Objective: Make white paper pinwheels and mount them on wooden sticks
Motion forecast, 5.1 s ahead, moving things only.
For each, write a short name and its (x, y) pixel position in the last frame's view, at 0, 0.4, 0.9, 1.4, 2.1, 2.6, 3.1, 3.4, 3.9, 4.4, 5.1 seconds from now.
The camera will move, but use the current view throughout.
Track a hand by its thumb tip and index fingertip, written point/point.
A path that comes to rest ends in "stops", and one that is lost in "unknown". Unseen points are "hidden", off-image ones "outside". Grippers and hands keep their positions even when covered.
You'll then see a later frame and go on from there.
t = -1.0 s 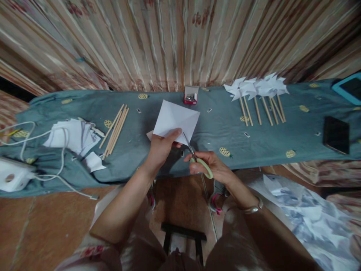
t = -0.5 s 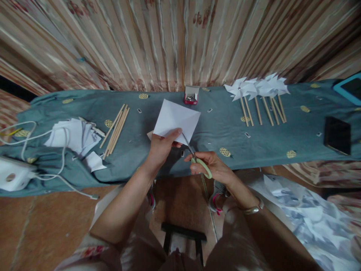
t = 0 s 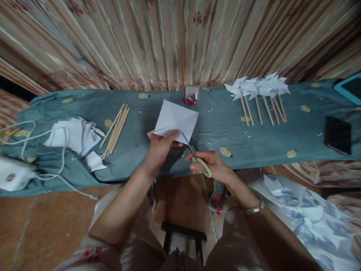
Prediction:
white paper square: (177, 122) (178, 124) (179, 123) (180, 124) (181, 125) (180, 125) (180, 125) (179, 125) (194, 141) (210, 141) (232, 125)
green-handled scissors: (195, 157) (195, 157) (195, 155) (195, 156) (196, 155) (195, 155) (195, 155) (194, 157) (231, 133) (237, 127) (263, 126)
left hand: (182, 131)/(178, 127) (183, 133)/(179, 129) (184, 134)/(180, 131) (185, 134)/(181, 132) (185, 136)/(182, 133) (185, 135)/(181, 135) (185, 135)/(181, 134) (182, 130)/(178, 129) (192, 145)/(189, 143) (204, 145)/(202, 146) (214, 131)/(210, 133)
right hand: (188, 169)/(187, 164) (188, 167)/(187, 163) (188, 168)/(188, 163) (188, 168)/(188, 164) (188, 168)/(189, 162) (187, 166)/(188, 163) (187, 168)/(188, 163) (187, 169)/(188, 165) (214, 140)/(216, 131) (219, 135)/(224, 129) (243, 124)/(248, 124)

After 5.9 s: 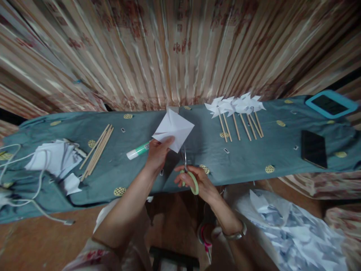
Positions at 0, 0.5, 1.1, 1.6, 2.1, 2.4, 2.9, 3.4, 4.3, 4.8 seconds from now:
green-handled scissors: (187, 171) (180, 168) (175, 167) (176, 166) (176, 166) (176, 166) (176, 166) (179, 165) stops
left hand: (178, 137)/(173, 135) (173, 140)/(171, 138) (169, 139)/(167, 138) (171, 140)/(169, 139) (171, 141)/(169, 139) (171, 140)/(168, 138) (171, 140)/(168, 138) (172, 145)/(169, 142) (174, 146)/(171, 143) (174, 146)/(172, 144)
right hand: (177, 175)/(176, 174) (171, 172)/(170, 173) (166, 172)/(167, 173) (167, 171)/(165, 172) (166, 172)/(168, 172) (167, 171)/(169, 172) (166, 173)/(169, 172) (167, 172)/(171, 171) (166, 171)/(172, 169) (167, 170)/(173, 168)

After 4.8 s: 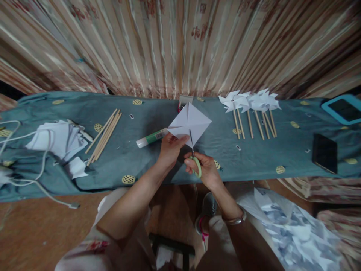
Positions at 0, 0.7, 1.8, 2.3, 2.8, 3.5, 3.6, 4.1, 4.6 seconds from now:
white paper square: (190, 124) (190, 125) (201, 146) (206, 145) (212, 142) (195, 138) (191, 134) (170, 118) (179, 123)
green-handled scissors: (193, 155) (194, 155) (231, 142) (232, 143) (239, 141) (221, 142) (217, 142) (192, 163) (190, 162)
left hand: (190, 137)/(186, 134) (191, 137)/(187, 134) (193, 154)/(196, 153) (201, 152)/(198, 154) (198, 150)/(196, 156) (202, 145)/(196, 143) (197, 141)/(192, 138) (177, 126)/(172, 129) (183, 132)/(178, 138)
right hand: (181, 161)/(185, 159) (182, 161)/(185, 160) (214, 146)/(220, 139) (215, 145)/(221, 141) (222, 141)/(228, 139) (206, 140)/(209, 140) (205, 140)/(204, 141) (185, 169)/(180, 167) (181, 172)/(180, 166)

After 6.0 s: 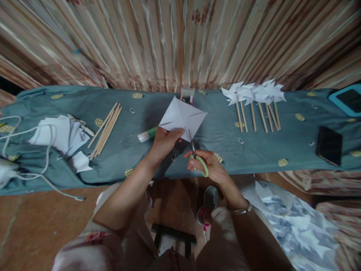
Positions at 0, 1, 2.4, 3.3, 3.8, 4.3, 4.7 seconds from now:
white paper square: (182, 119) (183, 119) (185, 121) (186, 122) (186, 123) (182, 120) (190, 133)
green-handled scissors: (195, 155) (195, 155) (195, 154) (196, 153) (196, 153) (197, 158) (226, 146)
left hand: (185, 130)/(181, 132) (185, 130)/(181, 135) (187, 133)/(184, 136) (188, 135)/(185, 134) (189, 134)/(186, 134) (186, 131)/(183, 131) (192, 143)/(189, 141)
right hand: (186, 163)/(185, 160) (185, 163)/(185, 161) (186, 161)/(186, 159) (185, 162)/(187, 159) (184, 160)/(187, 159) (187, 167)/(189, 161) (225, 152)/(229, 144)

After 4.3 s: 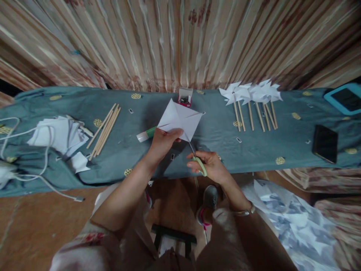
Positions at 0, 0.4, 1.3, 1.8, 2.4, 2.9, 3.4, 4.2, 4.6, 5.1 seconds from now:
white paper square: (180, 120) (188, 132) (189, 143) stops
green-handled scissors: (195, 157) (224, 144) (223, 141) (222, 140) (225, 143) stops
green and white glue stick: (150, 133) (150, 133) (157, 131) (154, 130) (191, 145) (209, 135) (210, 130) (205, 130) (198, 135) (194, 133)
white glue stick cap: (142, 137) (142, 137) hidden hidden (175, 154) (157, 136) (161, 130) stops
left hand: (184, 131)/(182, 130) (190, 142)/(187, 141) (164, 128)/(163, 126) (152, 137)/(151, 132) (185, 147)/(187, 153) (161, 138)/(163, 131) (163, 132)/(167, 116) (191, 165)/(194, 149) stops
right hand: (185, 166)/(187, 160) (224, 151)/(227, 143) (225, 147)/(228, 139) (220, 141)/(219, 135) (187, 148)/(183, 144) (209, 133)/(205, 139) (210, 130)/(207, 133) (200, 136)/(202, 135) (192, 143)/(195, 141) (189, 142)/(194, 142)

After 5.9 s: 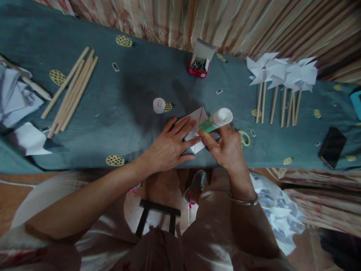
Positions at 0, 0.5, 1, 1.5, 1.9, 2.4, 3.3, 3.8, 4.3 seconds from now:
green and white glue stick: (215, 121) (213, 119) (210, 121) (215, 121) (215, 118) (211, 119) (248, 124) (234, 124) (230, 126)
white glue stick cap: (159, 105) (159, 105) (159, 105) (159, 105) (159, 105) (159, 105) (161, 105) (198, 124) (200, 126)
left hand: (193, 157)/(201, 139) (193, 157)/(200, 140) (193, 158)/(200, 141) (193, 157)/(201, 141) (193, 157)/(200, 142) (193, 157)/(200, 143) (163, 110)/(167, 100) (201, 132)/(195, 119) (203, 133)/(197, 120)
right hand: (201, 132)/(205, 132) (199, 129)/(204, 128) (197, 132)/(201, 130) (201, 132)/(205, 131) (201, 128)/(205, 127) (199, 131)/(202, 130) (253, 119)/(236, 121) (236, 123)/(230, 126) (234, 126)/(228, 127)

